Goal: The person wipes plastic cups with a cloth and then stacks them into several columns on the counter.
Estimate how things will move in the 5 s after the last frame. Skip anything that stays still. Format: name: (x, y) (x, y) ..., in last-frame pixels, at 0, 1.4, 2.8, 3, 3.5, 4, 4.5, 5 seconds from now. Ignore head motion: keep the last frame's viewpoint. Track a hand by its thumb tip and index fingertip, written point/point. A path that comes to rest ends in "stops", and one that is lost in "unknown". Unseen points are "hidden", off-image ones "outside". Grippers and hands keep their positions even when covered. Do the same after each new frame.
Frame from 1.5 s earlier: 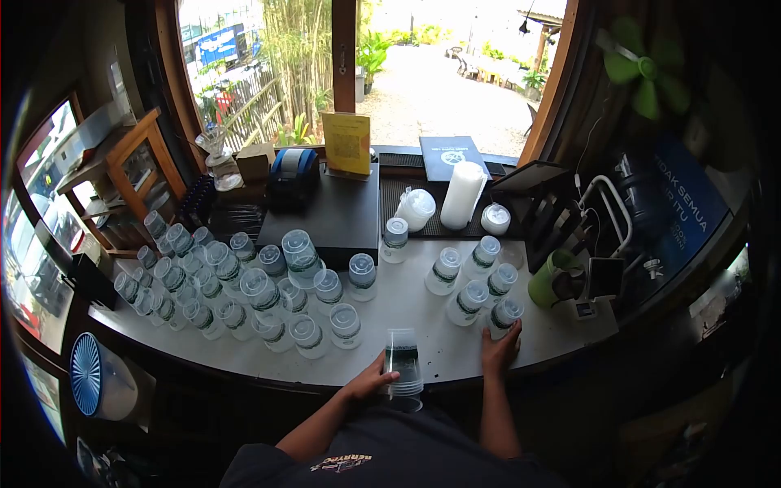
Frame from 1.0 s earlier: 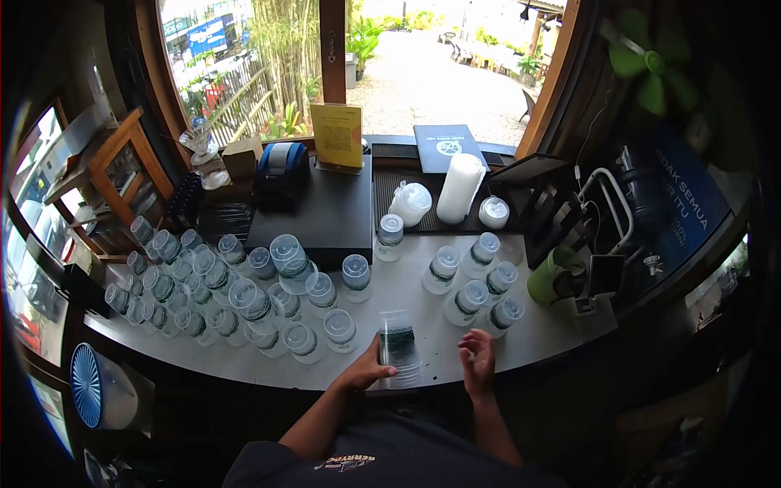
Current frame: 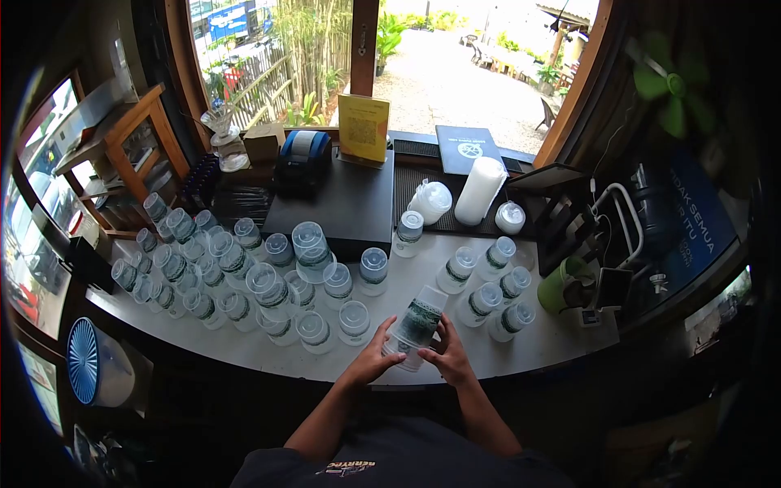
stack of clear plastic cups: (420, 317) (419, 282) stops
stack of clear plastic cups: (412, 332) (382, 361) (418, 327) (408, 325) (406, 321) (402, 314) (420, 317) (464, 307)
clear plastic cup with green print: (405, 344) (379, 371) (413, 341) (403, 341) (399, 342) (394, 336) (389, 346) (400, 343)
left hand: (407, 356)/(394, 320) (367, 380)/(374, 353) (408, 355)/(402, 323) (396, 353)/(391, 323) (389, 350)/(387, 328) (390, 351)/(381, 325) (393, 360)/(380, 327) (395, 359)/(393, 334)
right hand: (418, 355)/(435, 311) (408, 311)/(439, 278) (418, 361)/(433, 313) (410, 357)/(427, 312) (408, 357)/(426, 310) (412, 350)/(426, 306) (424, 336)/(427, 308) (466, 330)/(466, 301)

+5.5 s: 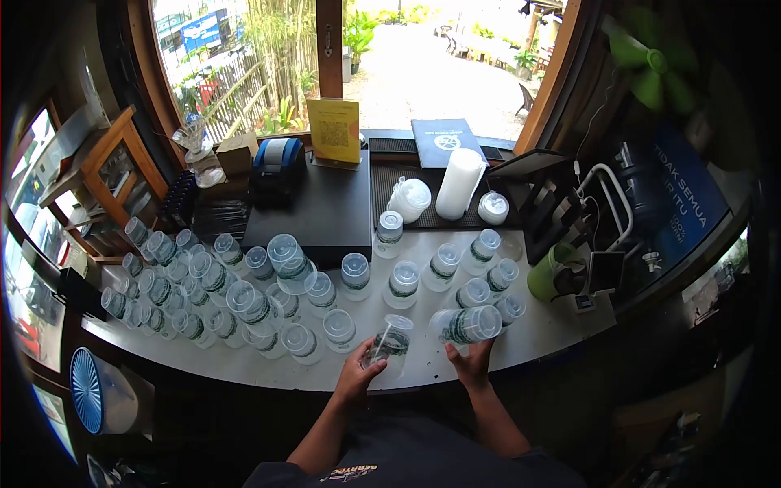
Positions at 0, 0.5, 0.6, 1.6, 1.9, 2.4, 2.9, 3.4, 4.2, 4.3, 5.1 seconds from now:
stack of clear plastic cups: (467, 325) (427, 335) (425, 332) (425, 312) (425, 312) hidden hidden hidden hidden hidden hidden
clear plastic cup with green print: (389, 342) (371, 342) (371, 342) (366, 333) (380, 343) (451, 308) stops
clear plastic cup with green print: (355, 274) (355, 274) (355, 274) (355, 274) (355, 274) (356, 270) (368, 297) (373, 329) hidden hidden hidden
clear plastic cup with green print: (300, 343) (300, 343) (300, 343) (300, 343) (300, 343) (300, 343) (300, 343) (300, 343) (300, 343) (300, 343) (372, 329)
left hand: (385, 361)/(384, 338) (386, 364)/(369, 334) (388, 365)/(369, 334) (352, 373)/(324, 346) (358, 358)/(332, 336) (384, 283)/(375, 256) (386, 304)/(381, 285) (386, 346)/(366, 326) (316, 372)/(301, 361) (311, 363)/(293, 350) (308, 252)/(296, 227)
right hand: (444, 348)/(482, 314) (414, 353)/(443, 324) (412, 351)/(440, 322) (355, 356)/(377, 313) (374, 358)/(388, 324) (438, 323)/(467, 296) (470, 323)/(526, 308) (376, 357)/(397, 305) (397, 234)/(393, 209) (372, 270)/(367, 248) (365, 344)/(381, 310)

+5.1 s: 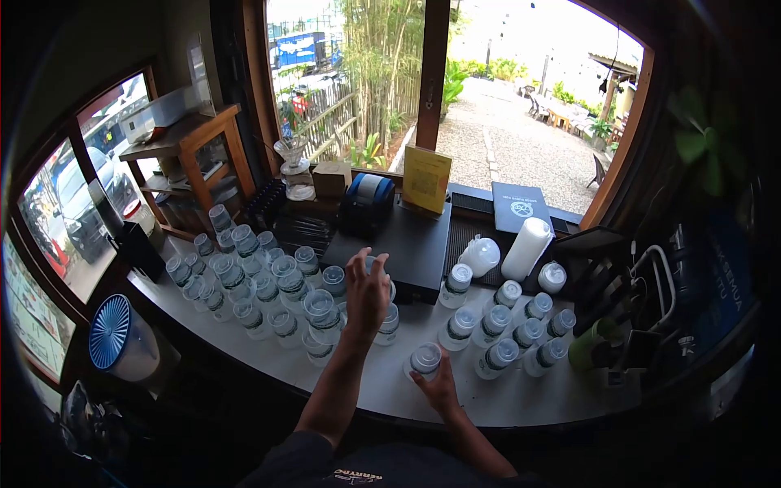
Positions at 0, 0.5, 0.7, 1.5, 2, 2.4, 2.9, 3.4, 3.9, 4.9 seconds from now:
clear plastic cup with green print: (423, 362) (441, 360) (451, 358) (451, 358) (451, 358) (451, 358) (451, 358) (451, 358) (451, 358) hidden
clear plastic cup with green print: (373, 278) (420, 366) hidden hidden hidden hidden hidden hidden hidden hidden
clear plastic cup with green print: (322, 312) (322, 312) (322, 312) (414, 338) (421, 344) (421, 344) (421, 344) hidden hidden hidden
clear plastic cup with green print: (289, 276) (289, 276) (289, 276) (289, 276) (283, 280) (319, 353) (297, 361) hidden hidden hidden
clear plastic cup with green print: hidden (368, 292) (368, 292) (368, 292) (368, 292) (368, 292) (368, 296) (404, 311) stops
clear plastic cup with green print: hidden (345, 323) (345, 323) (345, 323) (345, 323) (345, 323) (345, 323) (345, 323) (360, 349) hidden
clear plastic cup with green print: hidden (334, 283) (334, 283) (334, 283) (334, 283) (334, 283) (334, 283) (334, 283) (334, 283) (344, 314)
left hand: (389, 281)/(385, 257) (430, 384)/(428, 356) (366, 342)/(316, 322) (424, 355)/(402, 327) (294, 280)/(264, 257) (329, 366)/(315, 336) (306, 373)/(288, 340) (357, 363)/(358, 328) (315, 343)/(320, 317) (296, 293)/(283, 267)
right hand: (412, 374)/(435, 347) (410, 385)/(432, 352) (420, 376)/(454, 353) (419, 395)/(423, 383) (409, 383)/(411, 381) (349, 327)/(356, 301) (351, 301)/(366, 272) (358, 350)/(382, 335) (318, 348)/(335, 321) (332, 320)/(362, 302)

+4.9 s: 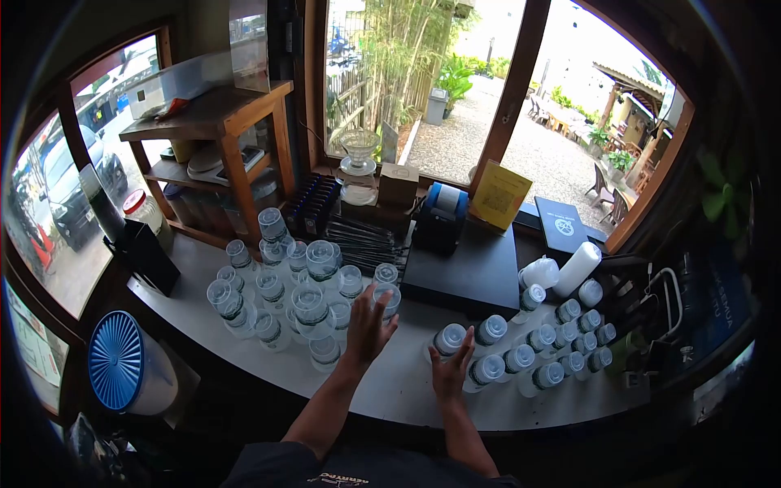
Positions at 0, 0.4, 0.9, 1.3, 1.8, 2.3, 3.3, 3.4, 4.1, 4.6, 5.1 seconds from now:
clear plastic cup with green print: (384, 301) (391, 359) (463, 336) (463, 336) (463, 336) hidden hidden hidden hidden hidden hidden
clear plastic cup with green print: (311, 310) (311, 310) (311, 310) (317, 239) (303, 284) (324, 367) hidden hidden hidden hidden hidden
clear plastic cup with green print: (325, 351) (325, 351) (325, 351) (325, 351) (344, 360) (400, 302) hidden hidden hidden hidden hidden
clear plastic cup with green print: hidden hidden hidden hidden (343, 321) (343, 321) (352, 301) (355, 272) (380, 285) stops
clear plastic cup with green print: hidden hidden hidden hidden hidden (296, 317) (296, 317) (297, 316) (304, 310) (334, 227) (334, 276)
clear plastic cup with green print: hidden hidden hidden hidden hidden hidden (193, 301) (177, 281) (247, 324) (208, 293) (208, 293)
clear plastic cup with green print: hidden hidden hidden hidden hidden hidden hidden hidden (298, 281) (305, 280) (281, 314)
left hand: (394, 323)/(388, 298) (401, 374)/(391, 349) (346, 325)/(292, 303) (340, 259)/(301, 225) (326, 299)/(290, 267) (329, 382)/(316, 349) (305, 364)/(280, 324) (305, 350)/(278, 310) (322, 372)/(307, 332) (326, 289)/(319, 269) (295, 332)/(275, 308)
right hand: (433, 348)/(473, 330) (398, 329)/(400, 315) (437, 320)/(439, 319) (381, 316)/(384, 307) (342, 373)/(342, 345) (390, 314)/(409, 291) (338, 311)/(353, 279) (338, 286)/(353, 256) (303, 322)/(312, 290) (330, 237)/(349, 203) (329, 282)/(334, 251)

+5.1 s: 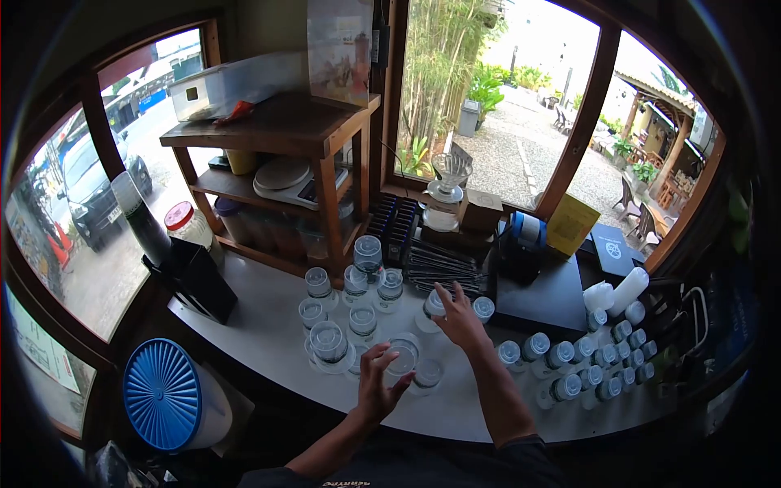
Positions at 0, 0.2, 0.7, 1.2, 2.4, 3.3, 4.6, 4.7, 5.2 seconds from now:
clear plastic cup with green print: (426, 376) (426, 376) (454, 389) (470, 350) (470, 350) (470, 350) hidden hidden hidden
clear plastic cup with green print: (399, 356) (406, 367) (401, 387) hidden hidden hidden hidden hidden hidden
clear plastic cup with green print: (330, 345) (330, 345) (330, 345) (325, 335) (365, 375) (399, 381) hidden hidden hidden
clear plastic cup with green print: (389, 288) (389, 288) (389, 288) (389, 288) (389, 288) (389, 288) (387, 292) (406, 300) (410, 302)
clear plastic cup with green print: hidden hidden hidden hidden hidden hidden (266, 275) (273, 277) (287, 289)
clear plastic cup with green print: hidden hidden hidden hidden hidden hidden (353, 283) (353, 283) (361, 299)
left hand: (414, 372)/(397, 352) (418, 377)/(406, 356) (417, 420)/(397, 403) (337, 356)/(308, 329) (370, 387)/(356, 368) (378, 309)/(342, 274) (272, 283)/(257, 259) (276, 286)/(262, 261) (291, 290)/(280, 261)
right hand: (433, 316)/(439, 285) (437, 365)/(447, 340) (462, 369)/(464, 374) (375, 374)/(396, 344) (405, 375)/(431, 352) (391, 393)/(416, 361) (383, 298)/(400, 270) (395, 306)/(413, 278) (348, 299)/(364, 275)

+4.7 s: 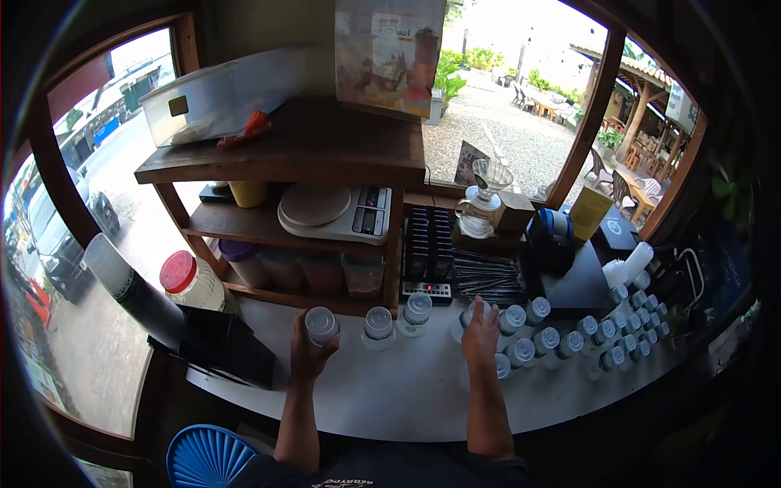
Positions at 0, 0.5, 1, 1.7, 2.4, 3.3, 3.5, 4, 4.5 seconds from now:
clear plastic cup with green print: (321, 326) (353, 339) (333, 329) (344, 338) (339, 341) (349, 343) (347, 343) (346, 341) (338, 346)
clear plastic cup with green print: (416, 312) (430, 328) hidden hidden hidden hidden hidden hidden hidden
clear plastic cup with green print: (378, 327) (378, 327) (426, 340) (443, 330) stops
clear plastic cup with green print: (498, 367) (498, 367) (498, 367) (494, 379) (366, 377) stops
clear plastic cup with green print: hidden (517, 355) (517, 355) (517, 355) (517, 355) (408, 360) stops
clear plastic cup with green print: hidden (543, 343) (543, 343) (543, 343) (543, 343) (543, 343) (543, 343) (532, 344) (469, 369)
left hand: (342, 341)/(314, 314) (371, 343)/(354, 316) (405, 357)/(403, 316) (350, 353)/(332, 326) (353, 353)/(331, 331) (361, 357)/(341, 332) (360, 357)/(341, 333) (358, 354)/(337, 332) (351, 356)/(328, 335)
right hand: (466, 326)/(480, 295) (421, 332)/(432, 302) (423, 347)/(431, 311) (474, 375)/(504, 360) (427, 385)/(460, 363) (408, 373)/(441, 348) (496, 360)/(532, 354) (517, 351)/(548, 338) (455, 378)/(488, 362)

